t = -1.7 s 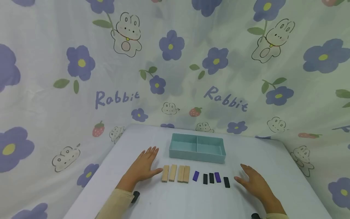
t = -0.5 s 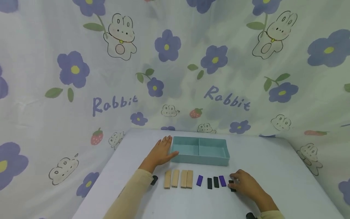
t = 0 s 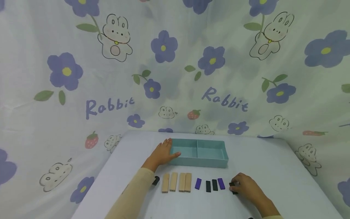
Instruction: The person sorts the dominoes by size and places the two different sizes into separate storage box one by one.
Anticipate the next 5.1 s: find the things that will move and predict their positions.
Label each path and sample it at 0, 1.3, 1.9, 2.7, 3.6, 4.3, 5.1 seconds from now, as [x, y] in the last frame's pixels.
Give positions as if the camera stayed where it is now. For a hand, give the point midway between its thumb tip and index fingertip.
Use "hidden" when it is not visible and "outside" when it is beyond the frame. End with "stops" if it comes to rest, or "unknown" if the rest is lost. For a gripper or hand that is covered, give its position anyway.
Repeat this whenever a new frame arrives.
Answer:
black domino: [234, 188] [217, 156] [211, 148] [202, 151] [199, 152] stops
right hand: [226, 189] [210, 154] [204, 146] [198, 150] [196, 152] [197, 152] [200, 152]

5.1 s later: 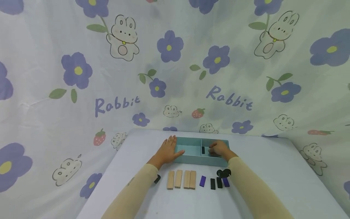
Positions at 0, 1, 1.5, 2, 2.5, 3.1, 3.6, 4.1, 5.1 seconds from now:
purple domino: [226, 182] [226, 182] [226, 182] [226, 182] [226, 182] [225, 181] [224, 180] [223, 178] [216, 154]
right hand: [204, 150] [215, 151] [218, 160] [221, 172] [221, 178] [219, 181] [220, 180] [218, 178] [211, 153]

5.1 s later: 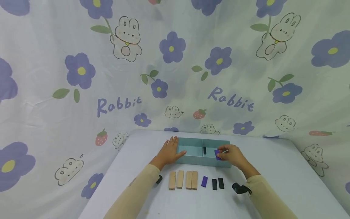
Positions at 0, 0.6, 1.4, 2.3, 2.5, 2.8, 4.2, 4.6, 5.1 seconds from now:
purple domino: [218, 155] [213, 148] [210, 150] stops
right hand: [213, 154] [208, 147] [205, 151] [205, 153] [205, 153] [206, 152] [218, 159] [220, 166] [219, 174]

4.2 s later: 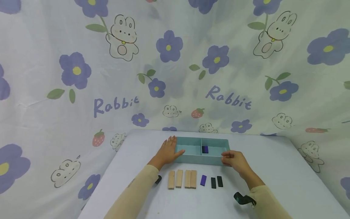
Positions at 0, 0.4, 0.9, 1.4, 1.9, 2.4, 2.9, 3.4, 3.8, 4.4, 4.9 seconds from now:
black domino: [220, 181] [220, 181] [220, 181] [220, 181] [220, 182] [220, 182] [221, 180] [220, 169] [219, 157] [213, 148] [212, 148]
right hand: [217, 158] [218, 165] [218, 173] [218, 178] [217, 181] [215, 182] [216, 179] [217, 169] [215, 157] [209, 146] [208, 146]

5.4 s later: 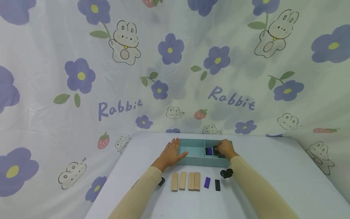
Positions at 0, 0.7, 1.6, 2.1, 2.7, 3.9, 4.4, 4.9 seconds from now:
right hand: [212, 150] [212, 152] [212, 153] [213, 150] [215, 154] [211, 182] [211, 185] [211, 178]

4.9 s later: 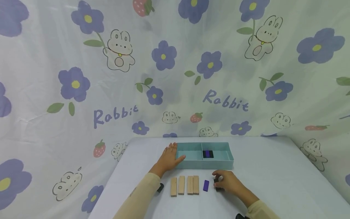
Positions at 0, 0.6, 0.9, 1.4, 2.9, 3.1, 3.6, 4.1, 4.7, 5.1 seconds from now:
black domino: [217, 185] [219, 167] [220, 159] [219, 151] [215, 154] stops
right hand: [208, 182] [212, 165] [214, 158] [214, 150] [213, 154] [213, 154] [213, 153] [213, 153] [211, 149] [211, 155]

